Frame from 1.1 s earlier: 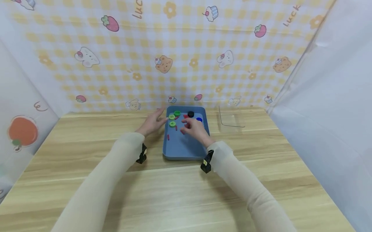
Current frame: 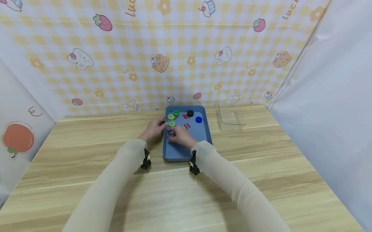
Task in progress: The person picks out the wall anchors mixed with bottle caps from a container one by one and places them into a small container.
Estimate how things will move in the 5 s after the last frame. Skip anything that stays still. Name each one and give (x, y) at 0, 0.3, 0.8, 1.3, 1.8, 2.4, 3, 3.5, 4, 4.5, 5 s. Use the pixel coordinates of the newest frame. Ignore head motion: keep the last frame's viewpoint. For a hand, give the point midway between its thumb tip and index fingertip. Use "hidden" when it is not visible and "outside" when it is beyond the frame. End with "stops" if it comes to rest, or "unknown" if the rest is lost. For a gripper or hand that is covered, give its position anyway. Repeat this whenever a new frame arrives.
red wall anchor: (168, 137) (168, 137) (168, 137) (168, 136) (176, 128) (219, 107) (223, 118) (229, 122) (236, 127) stops
right hand: (165, 136) (165, 137) (165, 138) (165, 138) (175, 126) (218, 108) (223, 116) (215, 112) (194, 116) (188, 117) (185, 123)

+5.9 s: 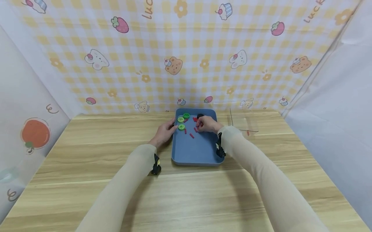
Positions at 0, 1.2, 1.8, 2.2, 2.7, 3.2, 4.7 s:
red wall anchor: (198, 128) (239, 115) (237, 121) (236, 124) (235, 128) stops
red wall anchor: (195, 130) (195, 130) (195, 130) (195, 130) (195, 130) (195, 130) (208, 116)
right hand: (196, 129) (235, 117) (234, 120) (210, 111) (196, 124) (193, 130) (205, 117)

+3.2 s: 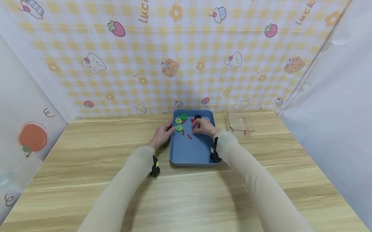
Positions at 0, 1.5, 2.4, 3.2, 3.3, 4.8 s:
red wall anchor: (193, 131) (204, 117) (238, 119) hidden hidden (232, 132)
right hand: (191, 131) (202, 118) (235, 121) (211, 111) (207, 112) (188, 138)

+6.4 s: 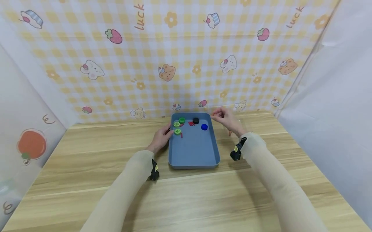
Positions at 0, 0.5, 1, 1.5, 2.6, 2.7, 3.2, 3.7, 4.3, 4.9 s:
red wall anchor: (213, 114) (236, 117) (233, 125) hidden (233, 128) stops
red wall anchor: (181, 135) (181, 135) (181, 135) (181, 135) (181, 135) (181, 135) (181, 135) (181, 135) (186, 124) (222, 112)
right hand: (211, 116) (233, 118) (231, 125) (215, 111) (180, 133) (179, 134) (178, 136) (178, 137) (184, 126) (220, 113)

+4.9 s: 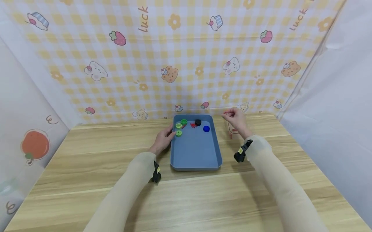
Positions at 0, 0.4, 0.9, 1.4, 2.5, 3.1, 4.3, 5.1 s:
red wall anchor: (224, 114) (240, 121) (236, 125) hidden hidden hidden (236, 133) (236, 133)
right hand: (222, 115) (238, 122) (235, 124) (219, 113) (193, 124) stops

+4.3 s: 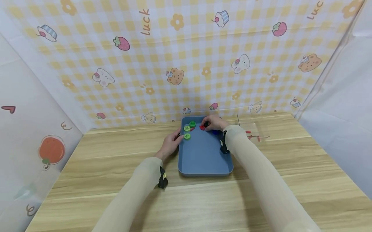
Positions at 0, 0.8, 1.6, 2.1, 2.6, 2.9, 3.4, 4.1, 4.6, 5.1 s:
red wall anchor: (204, 128) (204, 128) (203, 128) (209, 110) (237, 104) (252, 111) (257, 120) (252, 130) (250, 138) (250, 138)
right hand: (202, 129) (201, 129) (200, 128) (205, 112) (234, 104) (251, 112) (255, 121) (230, 102) (205, 111) (200, 122)

